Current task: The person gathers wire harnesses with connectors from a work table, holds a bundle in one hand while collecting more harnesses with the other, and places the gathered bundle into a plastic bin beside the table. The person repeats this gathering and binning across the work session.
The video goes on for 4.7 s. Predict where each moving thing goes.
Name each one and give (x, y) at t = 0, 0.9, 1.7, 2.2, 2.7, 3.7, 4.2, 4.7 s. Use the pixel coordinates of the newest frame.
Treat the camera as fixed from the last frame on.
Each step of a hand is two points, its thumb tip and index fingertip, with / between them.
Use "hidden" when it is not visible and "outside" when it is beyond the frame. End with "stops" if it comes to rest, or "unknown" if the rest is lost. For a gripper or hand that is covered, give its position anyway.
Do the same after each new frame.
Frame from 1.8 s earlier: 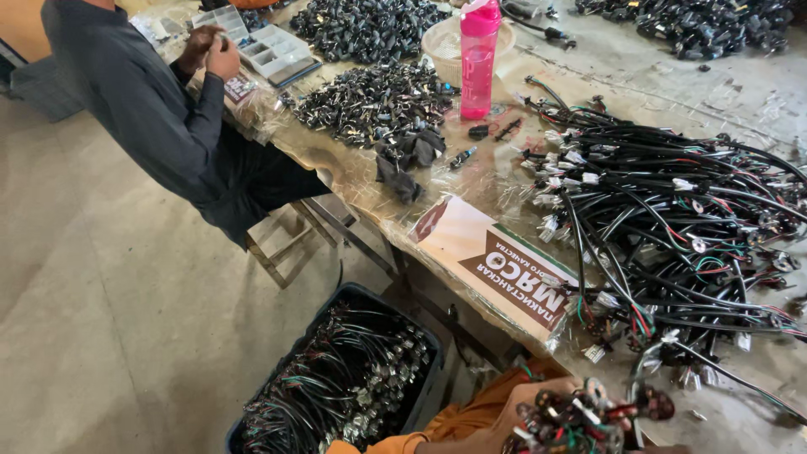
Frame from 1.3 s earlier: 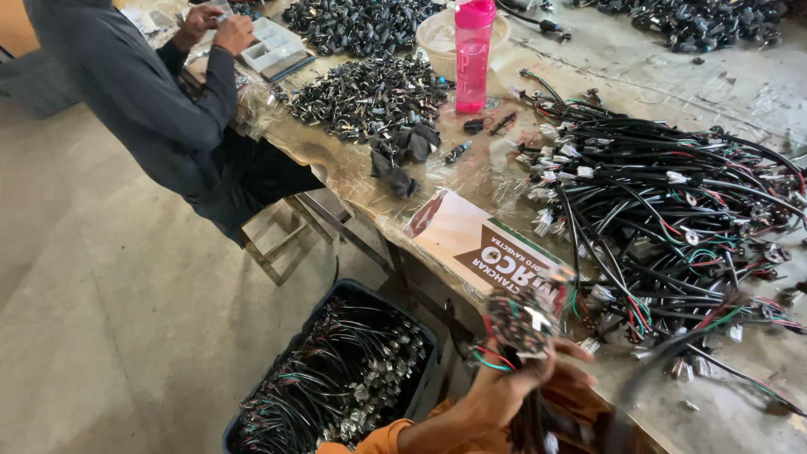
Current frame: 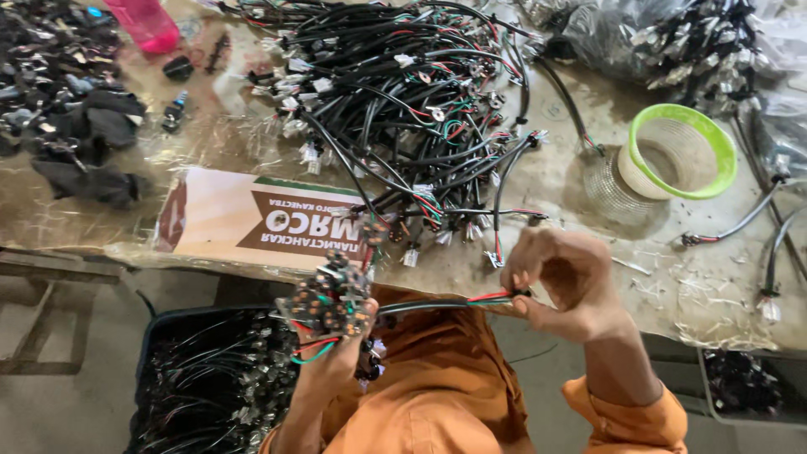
bundle of black wire harnesses: (333, 309) (348, 318) (298, 314) (400, 399) (296, 315) (288, 325) (328, 327) (351, 330)
black wire harness with white connector: (435, 304) (456, 302) hidden hidden hidden hidden hidden hidden
black wire harness with white connector: (485, 212) (485, 212) (483, 212) (469, 385) hidden hidden hidden hidden
left hand: (362, 324)/(366, 308) (386, 319)/(385, 310) (335, 332)/(328, 309) (407, 369)/(401, 358) (327, 315)/(329, 313) (335, 337)/(333, 320) (373, 331)/(384, 313) (392, 338)/(386, 336)
right hand: (514, 306)/(527, 285) (441, 406)/(444, 401) (530, 220)/(531, 201) (498, 405)/(479, 398) (540, 160)/(529, 148) (494, 179)/(488, 147) (520, 318)/(504, 316) (490, 303)/(485, 288)

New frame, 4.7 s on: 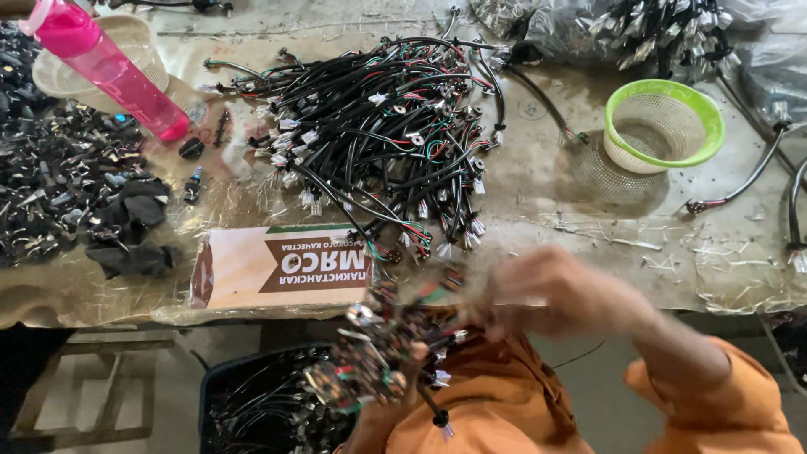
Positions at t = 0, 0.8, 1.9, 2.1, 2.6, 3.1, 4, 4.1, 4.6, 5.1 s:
bundle of black wire harnesses: (378, 353) (404, 371) (327, 339) (337, 329) (344, 329) (365, 348) (409, 358) (403, 368) outside outside
left hand: (418, 355)/(413, 355) (417, 348)/(429, 317) (371, 333)/(362, 327) (375, 330)/(371, 332) (382, 328)/(381, 331) (400, 336)/(397, 304) (404, 382)/(399, 360) (381, 388)/(372, 369) outside outside
right hand: (500, 304)/(492, 291) (496, 403)/(483, 383) (507, 153)/(502, 148) (487, 187)/(468, 175) (477, 200)/(464, 186) (506, 347)/(490, 325) (529, 373)/(532, 358) (515, 361)/(508, 336) (547, 360)/(498, 314) (578, 342)/(531, 324)

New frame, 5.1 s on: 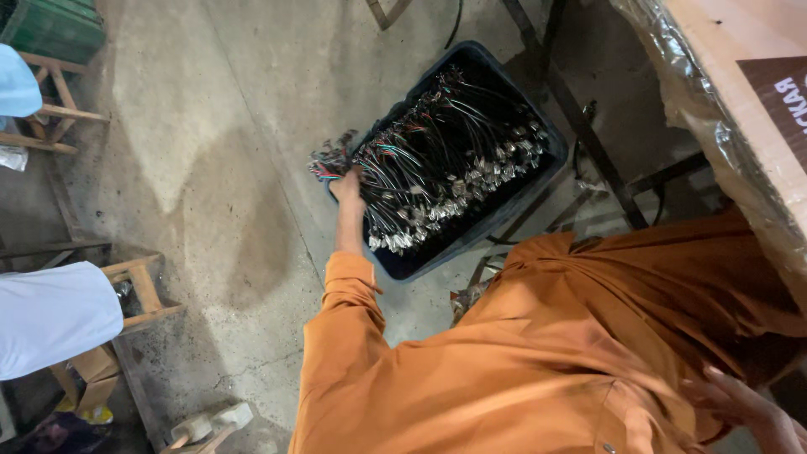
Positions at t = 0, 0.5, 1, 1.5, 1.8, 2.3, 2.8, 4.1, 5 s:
bundle of black wire harnesses: (353, 183) (374, 199) hidden hidden hidden hidden hidden hidden hidden
bundle of black wire harnesses: hidden hidden hidden hidden hidden hidden outside (683, 353) (700, 281)
left hand: (361, 153)/(357, 151) (388, 178)/(348, 184) (373, 144)/(345, 137) (729, 213)/(743, 203) outside outside (652, 435)/(656, 430) (647, 318)/(653, 326) (708, 281)/(689, 304)
right hand: (705, 432)/(701, 372) (684, 437)/(686, 384) outside/(725, 411) outside outside outside outside outside outside

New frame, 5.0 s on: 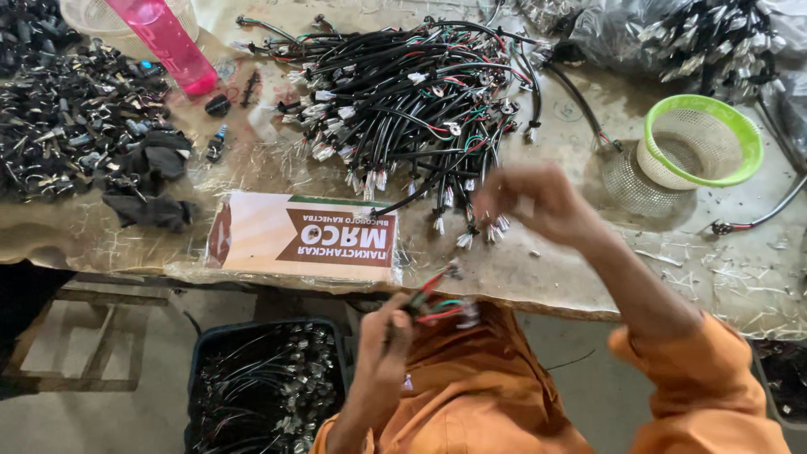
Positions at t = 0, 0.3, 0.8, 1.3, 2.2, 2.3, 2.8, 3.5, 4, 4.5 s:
bundle of black wire harnesses: (410, 315) (371, 310) (414, 318) (376, 308) (363, 300) (366, 300) (389, 278) (371, 290) (441, 338) (427, 336)
black wire harness with white connector: hidden hidden hidden (444, 163) (571, 119) (586, 138) (549, 220) stops
left hand: (407, 314)/(427, 327) (358, 322)/(386, 319) (416, 333)/(419, 340) (368, 307)/(390, 320) (354, 309)/(376, 320) (357, 307)/(378, 319) (386, 279)/(406, 285) (365, 297)/(384, 303) (429, 346)/(431, 326) (409, 345)/(415, 329)
right hand: (490, 223)/(483, 214) (468, 172)/(466, 163) (483, 377)/(471, 361) (491, 191)/(493, 169) (614, 138)/(624, 151) (664, 135)/(682, 144) (565, 247)/(532, 203) (461, 262)/(457, 237) (498, 420)/(498, 403) (521, 271)/(522, 268)

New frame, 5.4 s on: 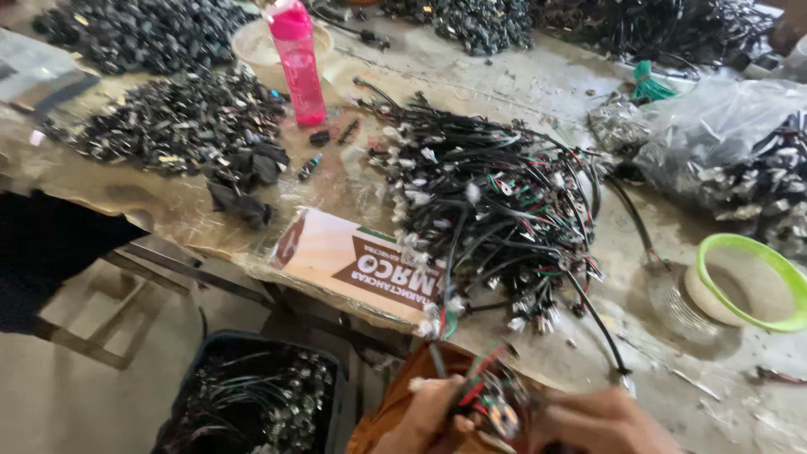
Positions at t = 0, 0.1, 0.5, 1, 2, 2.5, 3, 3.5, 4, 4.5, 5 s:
bundle of black wire harnesses: (477, 397) (473, 402) (391, 351) (450, 379) (413, 337) (482, 408) (439, 383) (385, 354) (411, 353) (353, 336) (480, 424)
left hand: (458, 389)/(464, 374) (451, 395)/(458, 380) (371, 356)/(402, 363) (429, 362)/(449, 347) (394, 308)/(407, 310) (458, 424)/(463, 389) (427, 398)/(427, 387) (398, 361)/(413, 360) (404, 368)/(417, 369) (375, 345)/(378, 336) (468, 446)/(467, 408)
right hand: (538, 453)/(535, 435) (540, 448)/(554, 439) (523, 265)/(531, 250) (523, 341)/(539, 308) (437, 422)/(437, 387) (476, 442)/(466, 424) (555, 408)/(558, 390) (603, 352)/(584, 353) (550, 341)/(543, 313) (603, 372)/(564, 345) outside

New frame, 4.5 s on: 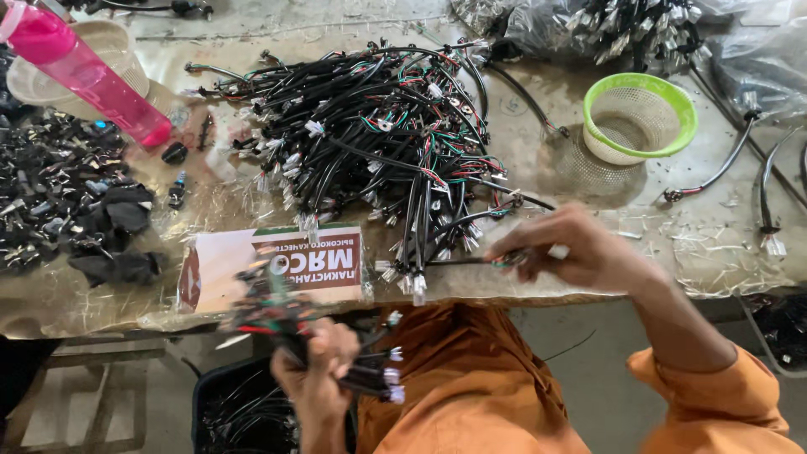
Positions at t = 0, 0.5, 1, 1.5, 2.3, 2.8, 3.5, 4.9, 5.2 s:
bundle of black wire harnesses: (300, 338) (461, 347) (399, 340) (418, 348) (301, 370) (417, 333) (429, 353) (421, 263) (410, 256)
left hand: (324, 337)/(327, 324) (458, 370)/(444, 339) (425, 343)/(415, 337) (444, 353)/(442, 353) (343, 377)/(348, 362) (430, 362)/(407, 319) (417, 321)/(430, 313) (438, 289)/(430, 265) (434, 274)/(424, 255)
right hand: (537, 259)/(494, 252) (527, 422)/(519, 401) (517, 386)/(515, 349) (505, 383)/(495, 353) (516, 273)/(502, 258) (490, 278)/(487, 280) (490, 363)/(476, 363) (506, 314)/(513, 281) (490, 348)/(478, 297)

